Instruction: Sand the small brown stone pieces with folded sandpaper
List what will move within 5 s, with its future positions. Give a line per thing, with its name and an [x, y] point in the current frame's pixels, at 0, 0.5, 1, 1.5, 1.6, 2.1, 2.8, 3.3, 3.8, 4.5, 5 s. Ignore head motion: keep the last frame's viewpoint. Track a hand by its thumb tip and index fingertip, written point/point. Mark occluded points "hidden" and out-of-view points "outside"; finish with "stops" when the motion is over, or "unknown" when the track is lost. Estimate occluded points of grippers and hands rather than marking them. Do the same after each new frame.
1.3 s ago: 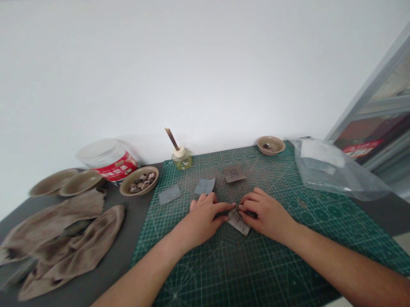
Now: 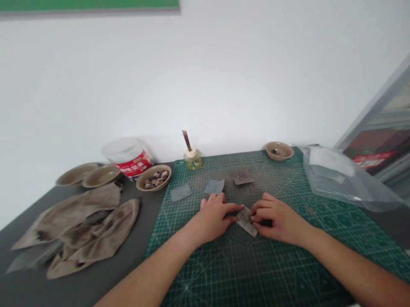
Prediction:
worn gray-brown sandpaper piece: [247, 222] [243, 221] [249, 221] [247, 219] [248, 218] [247, 217] [248, 217] [238, 209] [242, 203] [241, 185] [238, 194]
small brown stone piece: [252, 218] [248, 221] [248, 205] [235, 203] [232, 201] [231, 198] [230, 198] [221, 190] [219, 188] [226, 191] [228, 196]
left hand: [237, 216]/[244, 207] [237, 216]/[244, 207] [241, 219]/[248, 207] [236, 209]/[238, 206] [234, 206]/[236, 202] [230, 203]/[234, 195] [229, 203]/[233, 196] [220, 194]/[224, 187] [219, 191]/[221, 186] [226, 195]/[224, 193] [229, 200]/[228, 195]
right hand: [255, 224]/[258, 228] [252, 224]/[253, 226] [253, 210]/[251, 205] [250, 218]/[252, 198] [253, 223]/[253, 201] [254, 226]/[253, 213] [253, 226]/[254, 221] [244, 216]/[242, 211] [241, 212]/[239, 207] [243, 192]/[243, 192] [238, 196]/[239, 193]

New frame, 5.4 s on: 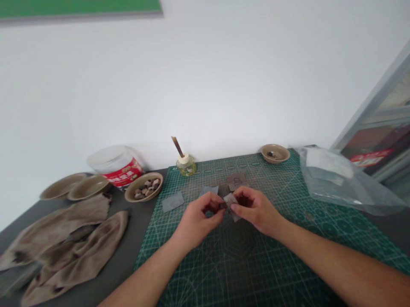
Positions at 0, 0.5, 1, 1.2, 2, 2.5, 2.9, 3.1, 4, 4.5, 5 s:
worn gray-brown sandpaper piece: [231, 205] [233, 202] [233, 200] [233, 201] [237, 206] [237, 209] [239, 210] [239, 210] [238, 209] [239, 215] [243, 216]
left hand: [224, 211]/[223, 208] [225, 213]/[226, 208] [226, 211]/[225, 208] [226, 213]/[224, 212] [227, 214]/[228, 200] [226, 215]/[229, 209] [227, 218]/[229, 215] [227, 218]/[229, 215] [227, 214]/[227, 204] [227, 217]/[227, 213] [227, 218]/[225, 215]
right hand: [231, 208]/[233, 205] [229, 213]/[231, 204] [233, 208]/[233, 205] [233, 208]/[234, 206] [235, 210]/[228, 205] [231, 215]/[227, 209] [231, 217]/[230, 214] [231, 216]/[229, 214] [232, 210]/[230, 205] stops

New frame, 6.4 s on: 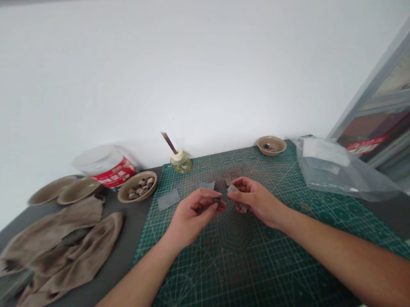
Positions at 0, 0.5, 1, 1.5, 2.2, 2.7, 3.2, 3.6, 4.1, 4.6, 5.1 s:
worn gray-brown sandpaper piece: [236, 198] [236, 188] [225, 197] [220, 203] [221, 202] [221, 202] [217, 205] [229, 188] [220, 204] [219, 206] [230, 185]
small brown stone piece: [217, 200] [218, 197] [220, 199] hidden hidden hidden hidden [210, 193] [211, 195] [212, 196] [213, 198]
left hand: [219, 206]/[219, 198] [217, 202]/[215, 198] [222, 205]/[219, 201] [219, 204]/[215, 205] [219, 206]/[213, 207] [220, 206]/[212, 205] [218, 204]/[209, 208] [213, 200]/[209, 192] [219, 203]/[214, 206] [220, 207]/[212, 210] [219, 201]/[207, 202]
right hand: [230, 196]/[231, 187] [231, 197]/[233, 194] [231, 200]/[221, 193] [230, 208]/[216, 197] [232, 209]/[216, 198] [232, 206]/[218, 193] [231, 209]/[217, 197] [236, 195]/[225, 185] [231, 210]/[217, 197] [230, 210]/[217, 198] [237, 193]/[227, 180]

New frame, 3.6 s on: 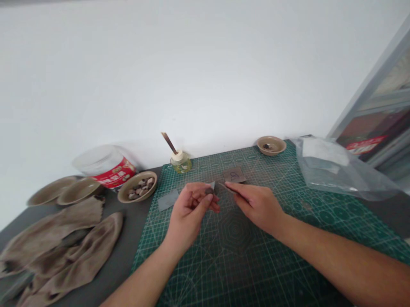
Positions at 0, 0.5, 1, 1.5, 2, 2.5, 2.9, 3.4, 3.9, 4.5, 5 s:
worn gray-brown sandpaper piece: [229, 188] [220, 204] [219, 206] [230, 185] [221, 206] [223, 203] [225, 204] [225, 202] [227, 203] [229, 225] [231, 227]
small brown stone piece: [210, 193] [211, 194] [212, 196] [213, 198] [214, 200] [215, 201] [217, 204] [217, 202] [210, 196] [226, 206] [230, 213]
left hand: [213, 200]/[209, 191] [219, 203]/[214, 206] [220, 207]/[213, 210] [219, 201]/[207, 202] [218, 206]/[211, 207] [218, 206]/[209, 207] [219, 206]/[210, 209] [218, 205]/[209, 210] [213, 197]/[203, 204] [227, 208]/[223, 210] [223, 225]/[228, 219]
right hand: [236, 195]/[225, 185] [231, 209]/[217, 197] [230, 210]/[217, 197] [237, 193]/[227, 180] [233, 210]/[218, 198] [234, 207]/[220, 197] [234, 208]/[221, 196] [234, 209]/[222, 197] [235, 206]/[224, 197] [229, 215]/[222, 208] [236, 217]/[232, 217]

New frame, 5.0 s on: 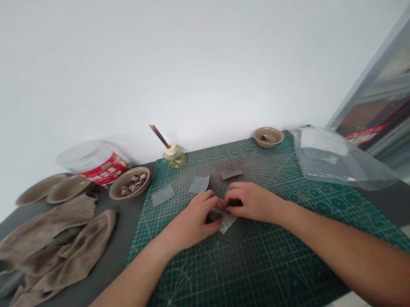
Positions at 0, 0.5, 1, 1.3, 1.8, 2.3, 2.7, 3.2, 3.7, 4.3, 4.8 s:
worn gray-brown sandpaper piece: [225, 221] [225, 221] [218, 222] [220, 222] [220, 222] [217, 221] [219, 220] [222, 221] [213, 217] [217, 221] [222, 218]
small brown stone piece: [225, 207] [232, 217] [224, 220] [226, 220] [229, 221] [227, 217] [226, 214] [224, 210] hidden hidden [231, 206]
left hand: [218, 219]/[223, 213] [223, 225]/[226, 215] [221, 226]/[222, 216] [222, 228]/[223, 213] [217, 228]/[223, 212] [212, 218]/[220, 217] [213, 219]/[221, 213] [214, 219]/[221, 213] [214, 218]/[219, 216] [215, 219]/[220, 214] [222, 234]/[227, 211]
right hand: [231, 211]/[228, 211] [238, 223]/[233, 223] [231, 226]/[234, 225] [233, 225]/[234, 225] [233, 229]/[231, 229] [230, 229]/[229, 228] [231, 231]/[230, 230] [229, 223]/[230, 222] [226, 233]/[226, 233] [232, 227]/[231, 227] [238, 213]/[230, 207]

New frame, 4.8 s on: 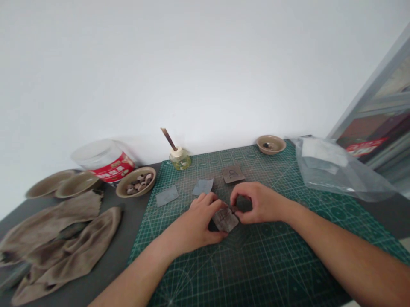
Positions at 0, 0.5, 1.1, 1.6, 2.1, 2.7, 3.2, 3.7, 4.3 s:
small brown stone piece: [234, 209] [230, 212] [228, 211] [230, 207] [233, 204] [233, 210] [232, 220] [228, 226] [224, 203]
left hand: [224, 237]/[229, 214] [224, 232]/[224, 216] [225, 233]/[224, 214] [225, 232]/[223, 216] [226, 233]/[223, 216] [225, 232]/[223, 216] [225, 233]/[223, 216] [226, 233]/[223, 217] [226, 218]/[228, 203]
right hand: [241, 216]/[233, 210] [236, 218]/[232, 213] [236, 216]/[234, 214] [236, 213]/[235, 211] [235, 212]/[235, 210] [236, 219]/[235, 217] [236, 228]/[234, 224] [236, 229]/[234, 226] [228, 209]/[229, 199]

